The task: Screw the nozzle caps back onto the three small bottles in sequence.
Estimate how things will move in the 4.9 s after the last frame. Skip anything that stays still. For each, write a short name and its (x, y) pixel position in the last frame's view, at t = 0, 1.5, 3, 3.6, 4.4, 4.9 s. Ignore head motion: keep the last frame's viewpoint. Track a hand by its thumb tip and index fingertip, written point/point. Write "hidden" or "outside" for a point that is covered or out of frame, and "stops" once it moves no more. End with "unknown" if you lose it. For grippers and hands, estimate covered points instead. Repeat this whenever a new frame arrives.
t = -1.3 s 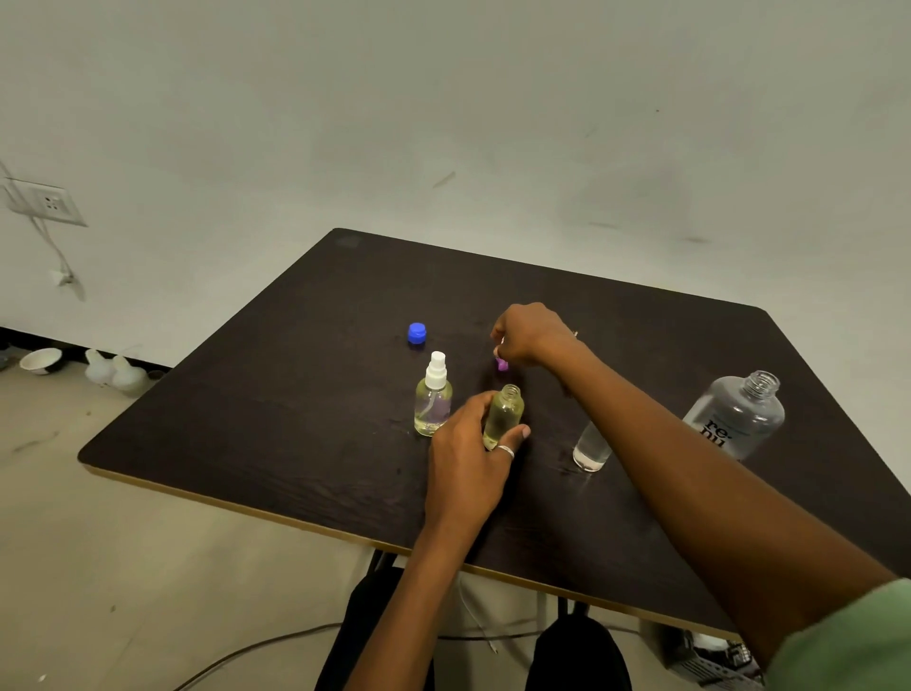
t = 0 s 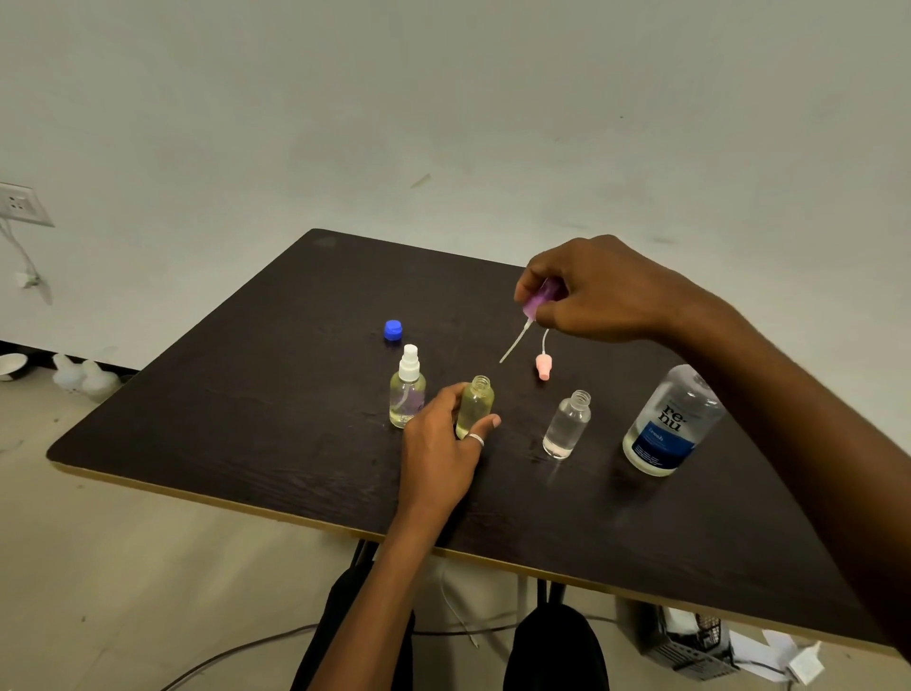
purple spray nozzle cap: (541, 298) (486, 370) (483, 369) (485, 366) (481, 376) (480, 374)
right hand: (540, 307)/(516, 304) (493, 370)/(465, 374) (467, 386)/(463, 363) (461, 378)/(487, 378) (476, 386)/(468, 377) (464, 380)/(492, 378)

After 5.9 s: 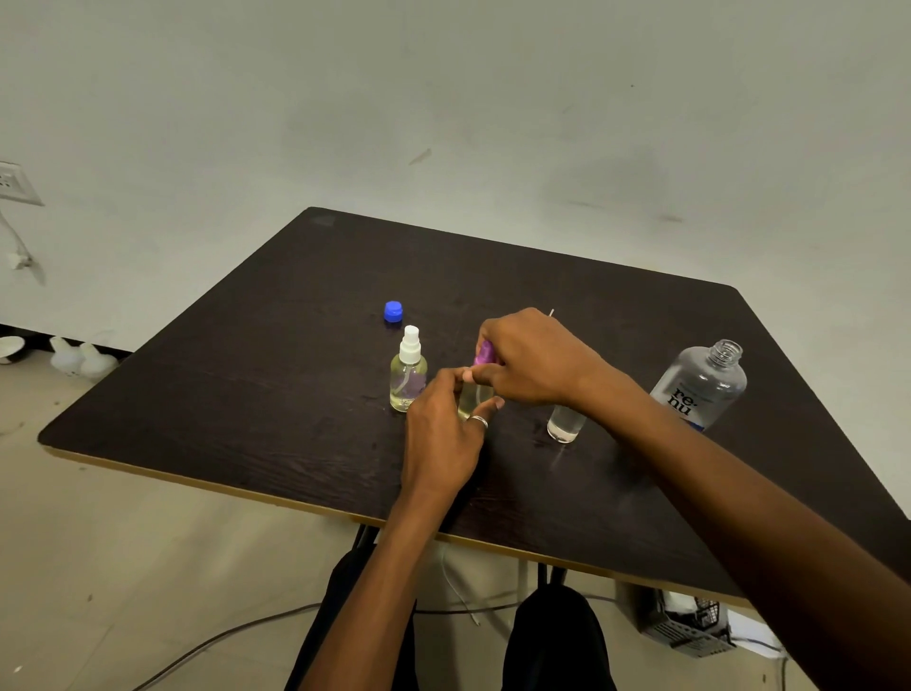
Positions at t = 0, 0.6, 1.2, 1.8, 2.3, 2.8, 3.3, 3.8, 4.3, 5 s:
light pink spray nozzle cap: hidden hidden (560, 349) (560, 349) (550, 351) (550, 331) (634, 272) (625, 315) (579, 369) (574, 372)
left hand: (496, 403)/(476, 380) (496, 407)/(473, 376) (533, 414)/(484, 362) (608, 429)/(564, 373) (573, 419)/(553, 375) stops
right hand: (470, 368)/(487, 365) (459, 369)/(482, 354) (542, 265)/(558, 290) (562, 295)/(570, 306) (534, 330)/(562, 338) (554, 333)/(561, 329) (614, 279)/(619, 274) (610, 323)/(608, 318) (569, 374)/(554, 372) (564, 381)/(558, 376)

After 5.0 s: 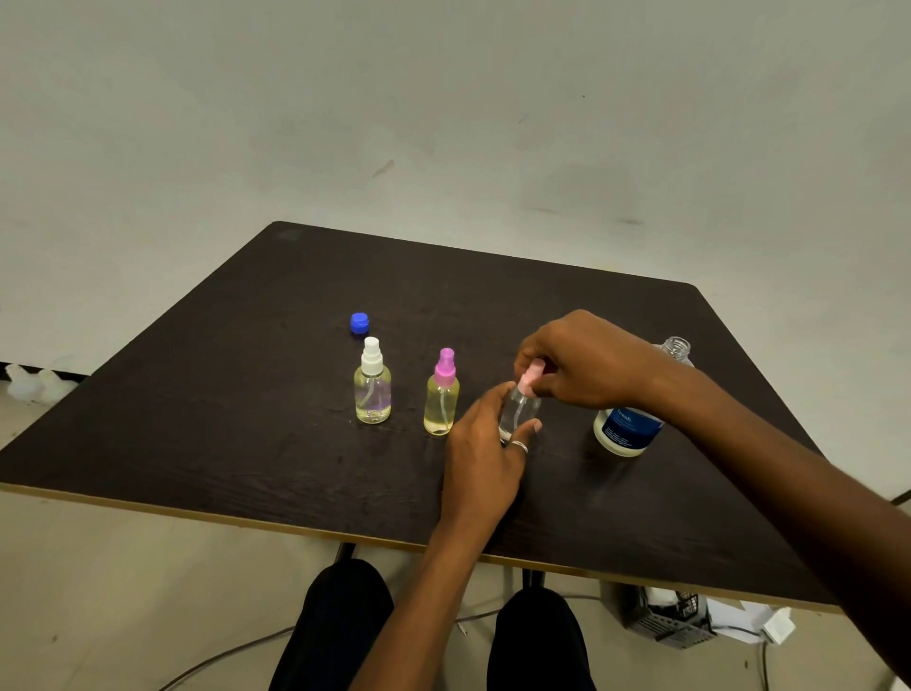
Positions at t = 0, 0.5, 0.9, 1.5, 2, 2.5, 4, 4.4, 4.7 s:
right hand: (523, 385)/(518, 380) (501, 366)/(547, 378) (522, 388)/(513, 382) (509, 375)/(525, 371) (520, 377)/(531, 380) (518, 382)/(509, 361) (526, 382)/(517, 367) (522, 387)/(515, 364) (520, 383)/(511, 356)

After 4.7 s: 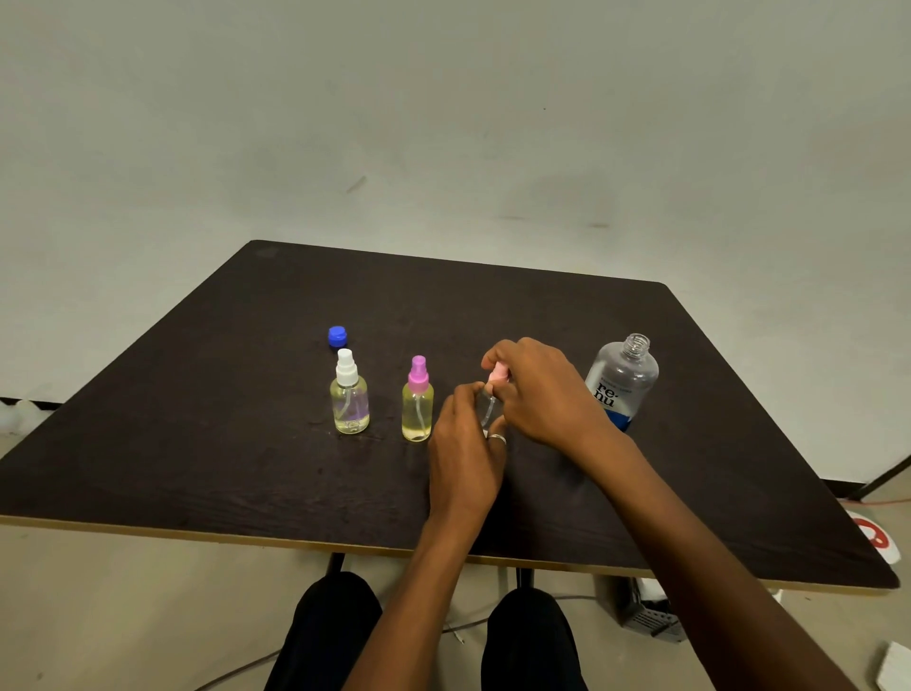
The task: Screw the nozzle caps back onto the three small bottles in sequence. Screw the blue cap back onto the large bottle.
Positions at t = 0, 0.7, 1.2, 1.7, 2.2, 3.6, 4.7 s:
large clear Renu bottle: (618, 386) (618, 386) (631, 388) (609, 370) (234, 355) (217, 347) (210, 356)
blue bottle cap: (337, 336) (337, 336) (337, 336) (337, 336) hidden hidden (235, 299)
left hand: (500, 422)/(487, 392) (538, 421)/(488, 365) (648, 421)/(582, 347) (631, 401)/(593, 349) (354, 371)/(287, 304) (298, 378)/(250, 331) (296, 376)/(252, 331)
right hand: (492, 386)/(482, 360) (534, 318)/(537, 304) (612, 366)/(641, 322) (593, 374)/(614, 316) (278, 341)/(300, 253) (338, 337)/(334, 330) (262, 305)/(232, 298)

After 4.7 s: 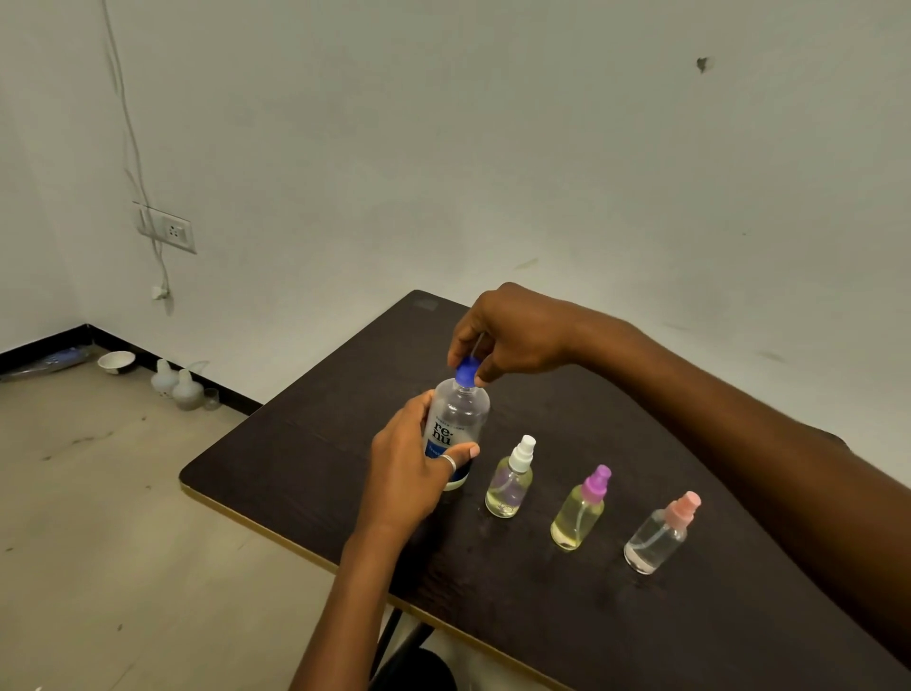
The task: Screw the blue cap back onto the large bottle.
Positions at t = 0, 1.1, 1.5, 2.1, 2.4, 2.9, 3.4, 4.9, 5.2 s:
right hand: (477, 378)/(451, 365) (433, 366)/(490, 362) (475, 379)/(449, 364) (440, 368)/(495, 368) (444, 360)/(487, 367) (472, 375)/(458, 361) (444, 367)/(497, 374) (454, 380)/(463, 374) (446, 375)/(476, 374)

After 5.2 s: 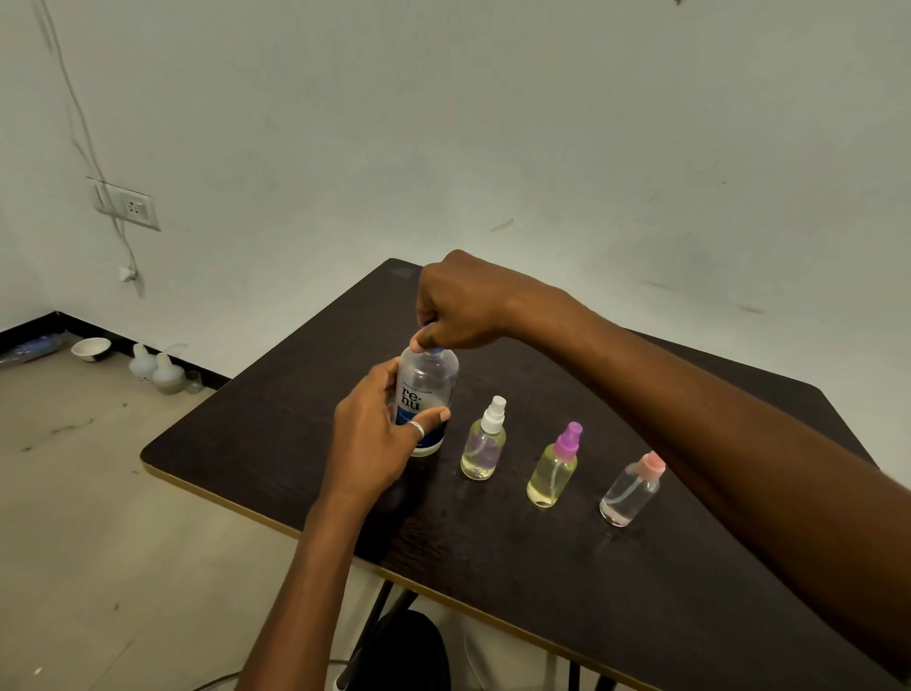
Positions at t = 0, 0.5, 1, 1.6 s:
left hand: (444, 413)/(407, 360) (443, 413)/(404, 360) (444, 414)/(405, 361) (461, 419)/(396, 347)
right hand: (409, 338)/(441, 336) (410, 330)/(447, 320) (413, 325)/(443, 320) (440, 308)/(491, 334)

